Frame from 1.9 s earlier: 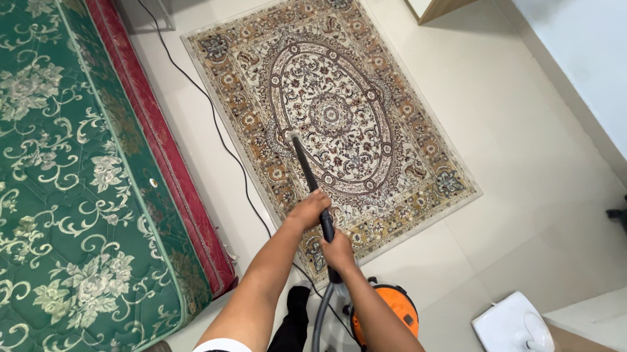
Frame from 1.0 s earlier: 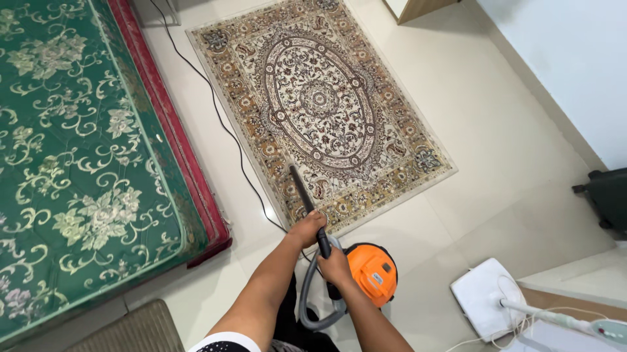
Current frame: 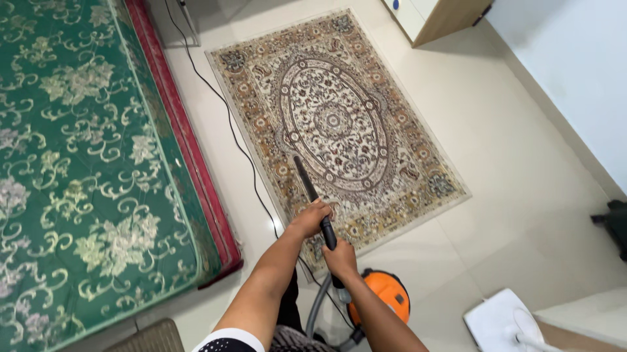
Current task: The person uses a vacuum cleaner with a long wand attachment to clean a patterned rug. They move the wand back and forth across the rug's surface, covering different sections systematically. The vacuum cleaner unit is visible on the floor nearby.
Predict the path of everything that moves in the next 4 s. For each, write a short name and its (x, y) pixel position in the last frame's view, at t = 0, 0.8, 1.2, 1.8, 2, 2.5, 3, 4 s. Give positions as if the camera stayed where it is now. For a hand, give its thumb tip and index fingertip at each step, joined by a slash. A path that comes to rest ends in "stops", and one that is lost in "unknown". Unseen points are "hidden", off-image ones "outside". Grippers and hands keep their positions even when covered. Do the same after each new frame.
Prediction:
black vacuum wand with grey hose: (315, 201) (282, 124) (277, 130) (282, 149) (290, 161) (311, 195) (323, 218) (299, 121)
left hand: (322, 221)/(327, 217) (289, 141)/(294, 136) (284, 146)/(288, 142) (289, 167)/(293, 162) (298, 180)/(302, 175) (319, 215)/(323, 209) (332, 238)/(336, 231) (306, 141)/(311, 138)
right hand: (323, 247)/(331, 248) (293, 156)/(298, 159) (286, 166)/(294, 166) (293, 187)/(301, 186) (301, 199)/(308, 198) (324, 236)/(330, 235) (339, 261)/(345, 260) (308, 161)/(311, 159)

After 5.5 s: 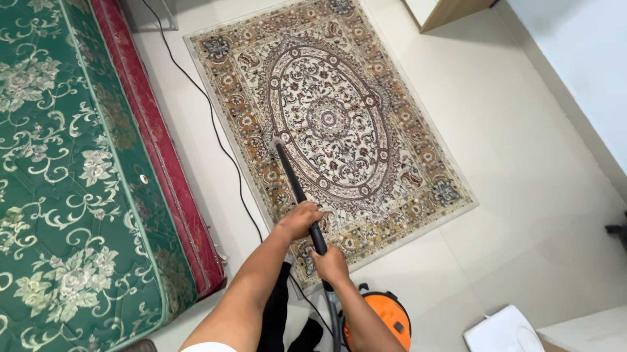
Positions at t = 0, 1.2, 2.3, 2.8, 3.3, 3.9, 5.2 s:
black vacuum wand with grey hose: (303, 201) (321, 231) (274, 110) (275, 125) (285, 161) (300, 211) (300, 137)
left hand: (313, 226)/(317, 223) (334, 245)/(336, 244) (282, 129)/(288, 127) (281, 142)/(286, 141) (295, 182)/(299, 179) (309, 230)/(314, 229) (307, 156)/(315, 153)
right hand: (311, 252)/(318, 257) (334, 283)/(342, 287) (280, 148)/(284, 151) (281, 163)/(287, 167) (291, 201)/(297, 209) (311, 260)/(318, 265) (307, 179)/(313, 188)

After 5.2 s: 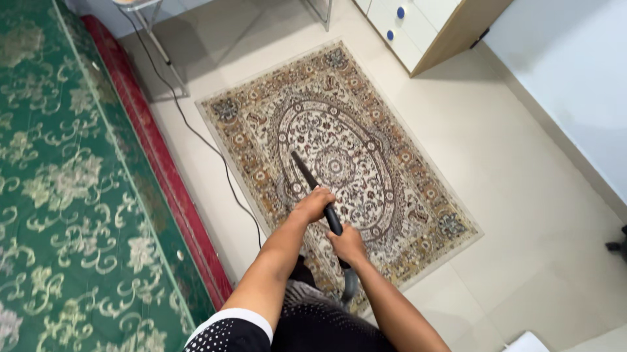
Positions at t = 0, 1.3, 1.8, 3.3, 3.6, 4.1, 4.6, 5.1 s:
black vacuum wand with grey hose: (317, 192) (309, 183) (316, 221) (319, 193) (316, 182) (315, 181) (316, 201) (319, 244)
left hand: (325, 207)/(332, 204) (316, 203)/(321, 201) (324, 239)/(328, 237) (325, 211)/(331, 208) (321, 201)/(327, 198) (323, 200)/(328, 198) (323, 221)/(328, 218) (325, 258)/(331, 254)
right hand: (329, 233)/(335, 240) (319, 224)/(323, 225) (327, 264)/(333, 270) (330, 234)/(335, 238) (328, 221)/(333, 224) (326, 221)/(332, 226) (328, 242)/(333, 248) (334, 286)/(340, 288)

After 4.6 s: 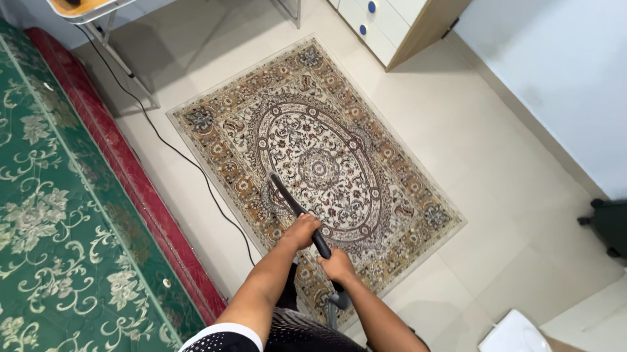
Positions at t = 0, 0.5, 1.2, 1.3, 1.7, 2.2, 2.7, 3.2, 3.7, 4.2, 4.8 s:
black vacuum wand with grey hose: (303, 216) (310, 260) (319, 284) (320, 282) (320, 259) (321, 243) (318, 273) (317, 286) (305, 239) (297, 240) (307, 284)
left hand: (312, 235)/(316, 232) (317, 272)/(322, 268) (326, 294)/(331, 289) (327, 294)/(332, 289) (326, 273)/(332, 267) (329, 256)/(334, 252) (329, 284)/(334, 280) (325, 295)/(330, 291) (315, 253)/(318, 253) (307, 257)/(311, 256) (318, 300)/(322, 297)
right hand: (318, 258)/(324, 263) (328, 302)/(334, 302) (340, 327)/(346, 327) (341, 326)/(346, 326) (340, 299)/(345, 299) (341, 283)/(347, 285) (339, 322)/(347, 327) (338, 335)/(346, 338) (316, 288)/(324, 291) (310, 291)/(316, 293) (322, 337)/(329, 343)

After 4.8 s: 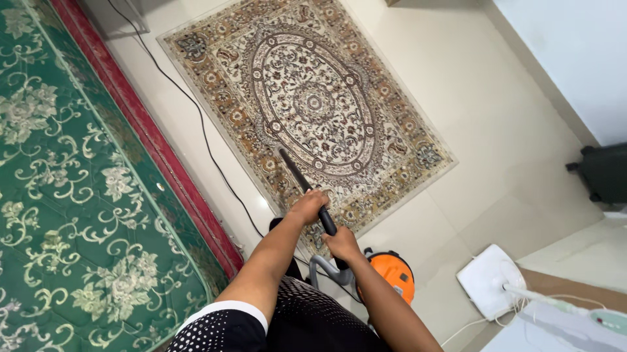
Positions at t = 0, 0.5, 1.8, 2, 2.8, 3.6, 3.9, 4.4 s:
black vacuum wand with grey hose: (310, 193) (326, 239) (285, 176) (283, 174) (295, 201) (318, 252) (317, 245) (307, 234)
left hand: (319, 211)/(323, 207) (334, 254)/(339, 251) (295, 193)/(299, 190) (291, 191)/(296, 188) (305, 217)/(309, 213) (325, 266)/(331, 260) (323, 260)/(329, 253) (317, 250)/(322, 243)
right hand: (323, 235)/(329, 241) (343, 288)/(347, 292) (301, 220)/(308, 222) (297, 215)/(305, 217) (313, 243)/(320, 248) (341, 298)/(346, 297) (339, 291)/(345, 291) (329, 275)/(336, 275)

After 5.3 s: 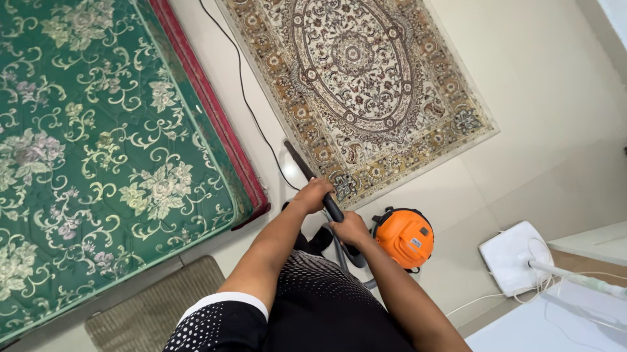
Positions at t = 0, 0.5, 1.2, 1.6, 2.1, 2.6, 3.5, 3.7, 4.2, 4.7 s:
black vacuum wand with grey hose: (313, 181) (307, 163) (297, 88) (293, 86) (306, 101) (323, 143) (345, 181) (343, 175) (331, 140) (326, 135)
left hand: (323, 200)/(329, 195) (316, 180)/(321, 175) (307, 110)/(310, 107) (300, 108)/(305, 104) (312, 123)/(317, 120) (331, 163)/(335, 159) (348, 196)/(354, 192) (346, 189)/(353, 185) (333, 154)/(339, 152) (331, 152)/(335, 149)
right hand: (331, 225)/(336, 228) (319, 204)/(327, 204) (304, 127)/(310, 134) (301, 126)/(306, 129) (313, 141)/(320, 143) (335, 183)/(341, 190) (360, 222)/(364, 226) (355, 216)/(362, 219) (339, 183)/(345, 183) (333, 182)/(339, 187)

